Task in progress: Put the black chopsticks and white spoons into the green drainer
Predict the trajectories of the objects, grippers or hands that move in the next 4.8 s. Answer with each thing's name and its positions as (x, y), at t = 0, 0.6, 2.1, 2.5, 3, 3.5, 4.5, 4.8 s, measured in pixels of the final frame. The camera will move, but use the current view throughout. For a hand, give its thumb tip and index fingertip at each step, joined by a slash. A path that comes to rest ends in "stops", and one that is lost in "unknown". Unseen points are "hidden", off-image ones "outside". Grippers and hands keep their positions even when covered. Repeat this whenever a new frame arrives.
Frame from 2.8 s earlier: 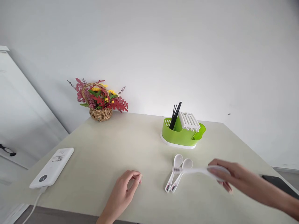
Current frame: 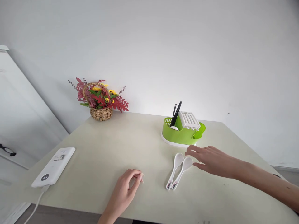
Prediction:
white spoon: (183, 170) (184, 171) (173, 120) (170, 125) stops
white spoon: (175, 168) (175, 168) (175, 168) (175, 168) (175, 168) (175, 168) (168, 161) (169, 153)
right hand: (194, 161)/(186, 159) (196, 169)/(185, 163) (179, 118)/(177, 118) (176, 124)/(173, 127) (173, 131)/(170, 125) (189, 160)/(175, 156) (176, 166)/(174, 159) (173, 153)/(173, 150)

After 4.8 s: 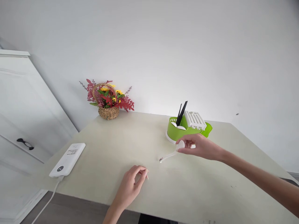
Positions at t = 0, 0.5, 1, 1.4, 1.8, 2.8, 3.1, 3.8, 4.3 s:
green utensil drainer: (188, 129) (188, 129) (188, 129) (188, 129) (188, 129) (202, 129) (218, 128) (225, 131) (225, 131)
white spoon: (174, 152) (187, 106) (172, 116) (171, 120) (208, 118) stops
left hand: (147, 172)/(149, 177) (146, 172)/(148, 179) (145, 172)/(147, 179) (145, 173)/(147, 180) (145, 173)/(147, 180) (151, 167)/(150, 173) (151, 166)/(150, 172) (150, 168)/(150, 172) (150, 171)/(150, 176)
right hand: (178, 150)/(178, 148) (188, 103)/(190, 104) (167, 119)/(172, 118) (167, 122)/(173, 124) (168, 119)/(170, 118) (208, 122)/(203, 113) (227, 121)/(224, 113) (208, 168)/(206, 155) (207, 173)/(206, 161)

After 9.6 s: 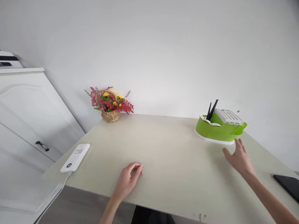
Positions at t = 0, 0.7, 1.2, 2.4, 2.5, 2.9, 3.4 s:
green utensil drainer: (220, 128) (217, 129) (194, 134) (168, 152) stops
bunch of black chopsticks: (212, 111) (212, 111) (212, 111) (212, 111) (156, 131) (153, 129) (147, 124)
left hand: (142, 166)/(144, 172) (142, 165)/(144, 171) (142, 165)/(144, 171) (153, 124)/(149, 122) (160, 123)/(155, 122) (162, 122)/(158, 126) (147, 109)/(147, 114)

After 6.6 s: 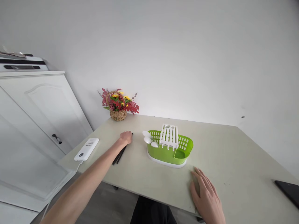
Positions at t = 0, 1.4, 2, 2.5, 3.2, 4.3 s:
white spoon: (155, 144) (156, 139) (152, 133) (157, 132) (154, 121) (137, 145)
white spoon: (148, 140) (148, 138) hidden hidden (152, 129) (133, 149)
white spoon: (147, 134) hidden hidden hidden (150, 131) (130, 149)

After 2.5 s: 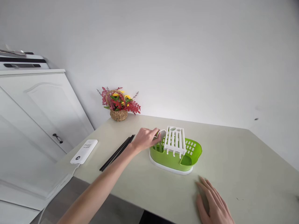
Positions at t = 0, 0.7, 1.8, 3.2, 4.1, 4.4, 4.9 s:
green utensil drainer: (174, 153) (174, 153) (174, 153) (174, 153) (151, 124) (143, 123) (138, 125)
white spoon: (159, 135) (156, 122) (137, 147) hidden (139, 153) stops
white spoon: hidden (154, 132) (132, 152) hidden (135, 154) stops
white spoon: hidden (151, 134) (130, 152) hidden (131, 154) stops
left hand: (159, 134)/(157, 135) (154, 112)/(152, 113) (140, 136)/(138, 138) (158, 130)/(159, 130) (150, 119)/(153, 113) (140, 118)/(143, 112) (172, 177)/(177, 177)

